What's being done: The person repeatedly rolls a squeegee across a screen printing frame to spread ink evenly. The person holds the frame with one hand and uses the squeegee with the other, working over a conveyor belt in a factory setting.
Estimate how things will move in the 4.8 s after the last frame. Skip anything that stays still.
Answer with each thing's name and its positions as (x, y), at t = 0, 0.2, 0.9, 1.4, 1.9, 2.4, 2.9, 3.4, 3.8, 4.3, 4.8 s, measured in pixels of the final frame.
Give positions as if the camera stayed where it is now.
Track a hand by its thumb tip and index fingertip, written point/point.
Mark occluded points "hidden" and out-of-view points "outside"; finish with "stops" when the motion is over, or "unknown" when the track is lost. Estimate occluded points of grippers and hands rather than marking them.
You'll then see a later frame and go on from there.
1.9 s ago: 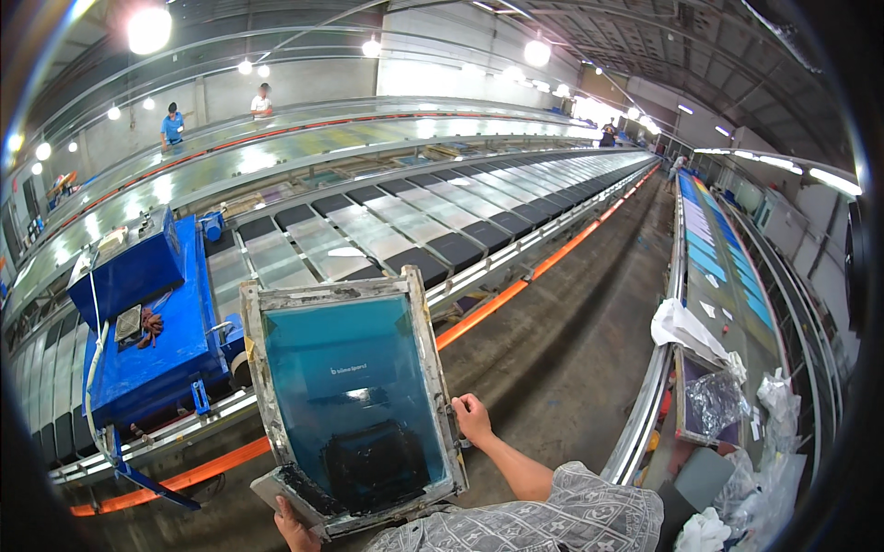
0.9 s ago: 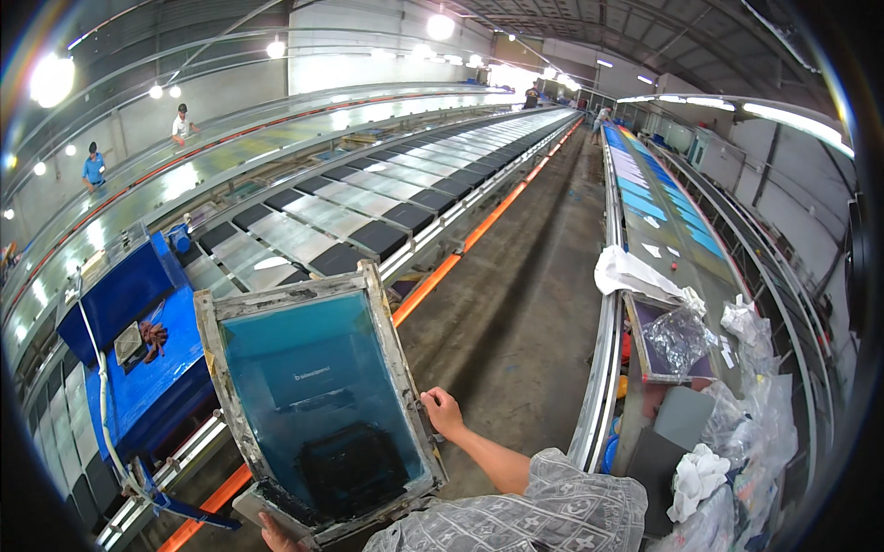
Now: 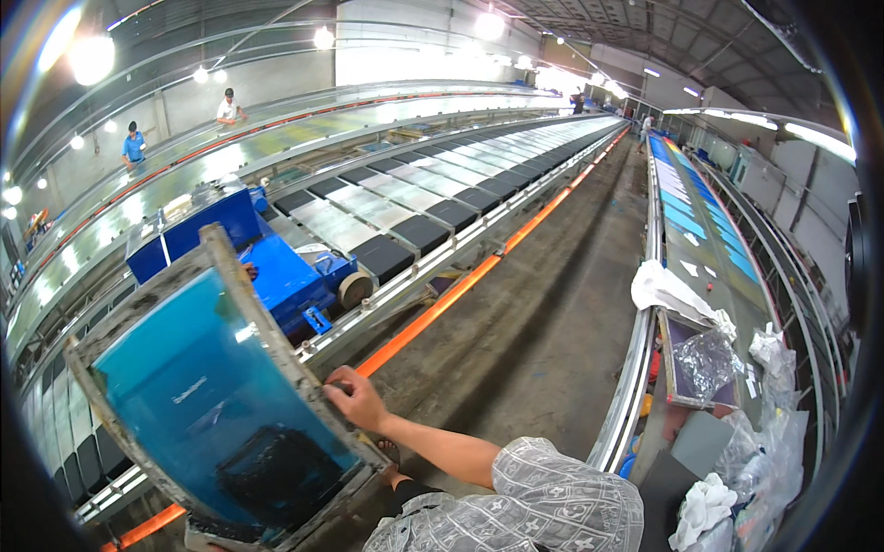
metal screen printing frame with blue mesh: (221, 404) (183, 466) outside (163, 502) (139, 375) (160, 384) (168, 391) (169, 394) (169, 395) stops
small ink-stained squeegee: (221, 535) outside hidden outside (111, 437) (131, 445) (150, 422) (179, 435) (164, 410) (186, 407) (149, 422)
left hand: (218, 548)/(213, 535) outside unknown
right hand: (327, 389)/(329, 384) (264, 435)/(267, 426) (233, 513)/(236, 503) (210, 461)/(214, 458) (184, 341)/(193, 339) (199, 358)/(208, 356) (203, 362)/(213, 359) (204, 364)/(214, 361) (206, 364)/(214, 362) stops

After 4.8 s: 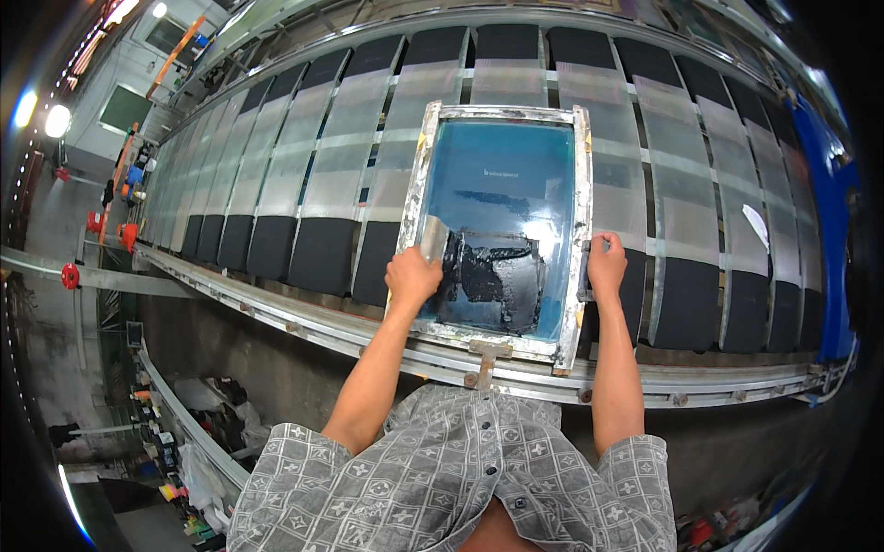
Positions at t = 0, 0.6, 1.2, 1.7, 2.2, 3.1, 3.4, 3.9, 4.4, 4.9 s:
metal screen printing frame with blue mesh: (496, 229) (496, 224) (496, 225) (496, 226) (496, 226) (431, 215) (403, 215) (413, 221) stops
small ink-stained squeegee: (432, 248) (493, 300) (492, 296) (489, 306) (504, 260) (423, 302) (394, 298) (397, 271) (396, 286) (407, 223)
left hand: (438, 262)/(421, 257) (486, 307)/(486, 294) (481, 298)/(484, 284) (478, 309)/(480, 298) (489, 270)/(489, 259) (411, 316)/(424, 297) (382, 303)/(387, 291) (388, 277)/(391, 266) (384, 286)/(390, 275) (396, 231)/(398, 220)
right hand: (597, 233)/(598, 235) (598, 236)/(599, 240) (598, 239)/(600, 244) (599, 240)/(601, 246) (601, 241)/(601, 248) (550, 231)/(551, 237) (503, 225)/(507, 232) (503, 233)/(508, 240) stops

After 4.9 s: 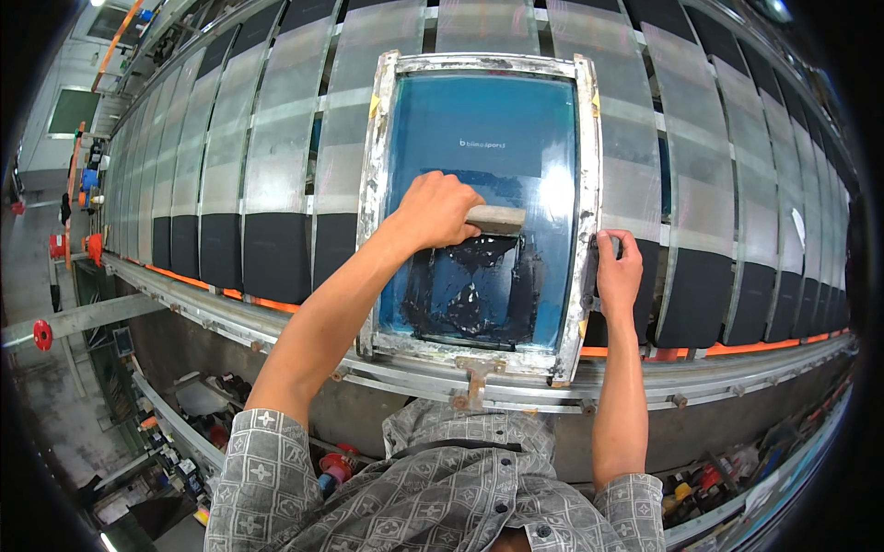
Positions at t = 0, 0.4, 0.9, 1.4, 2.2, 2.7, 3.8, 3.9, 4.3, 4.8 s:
metal screen printing frame with blue mesh: (479, 210) (480, 206) (468, 209) (366, 202) (378, 201) (373, 201) (371, 206) (354, 207) (280, 199) (303, 198)
small ink-stained squeegee: (488, 218) (477, 287) (460, 338) (364, 310) (368, 240) (365, 252) (357, 287) (352, 320) (281, 287) (289, 205)
left hand: (472, 230)/(473, 213) (461, 295)/(465, 281) (437, 345)/(459, 324) (353, 321)/(357, 303) (356, 256)/(360, 237) (354, 261)/(357, 246) (345, 295)/(360, 278) (338, 320)/(351, 303) (271, 296)/(274, 283) (283, 222)/(283, 205)
right hand: (603, 233)/(605, 235) (602, 231)/(604, 233) (604, 214)/(601, 218) (490, 214)/(496, 216) (489, 217)/(493, 221) (484, 217)/(492, 219) (490, 209)/(488, 213) (486, 199)/(483, 204) (379, 205)/(386, 206) (384, 204)/(398, 206)

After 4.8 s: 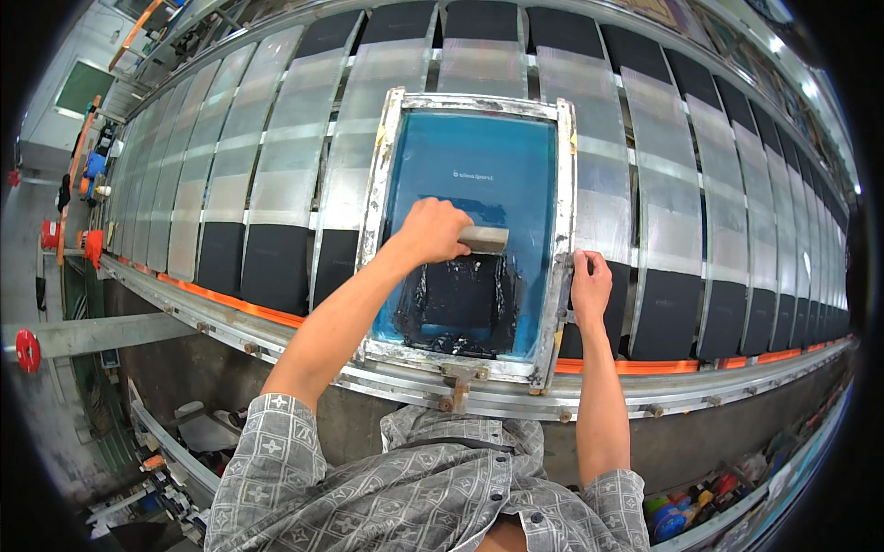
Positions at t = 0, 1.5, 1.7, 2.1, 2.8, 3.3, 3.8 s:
metal screen printing frame with blue mesh: (467, 232) (469, 233) (467, 236) (447, 232) (382, 223) stops
small ink-stained squeegee: (474, 239) (468, 307) (469, 248) (444, 342) (373, 251) (368, 283) (372, 256)
left hand: (464, 257)/(462, 238) (455, 312)/(455, 295) (459, 259)/(460, 244) (419, 349)/(435, 333) (364, 266)/(359, 247) (356, 292)/(357, 277) (359, 269)/(360, 253)
right hand: (580, 251)/(581, 254) (578, 254)/(579, 257) (575, 252)/(575, 254) (570, 236)/(566, 242) (486, 235)/(492, 239) stops

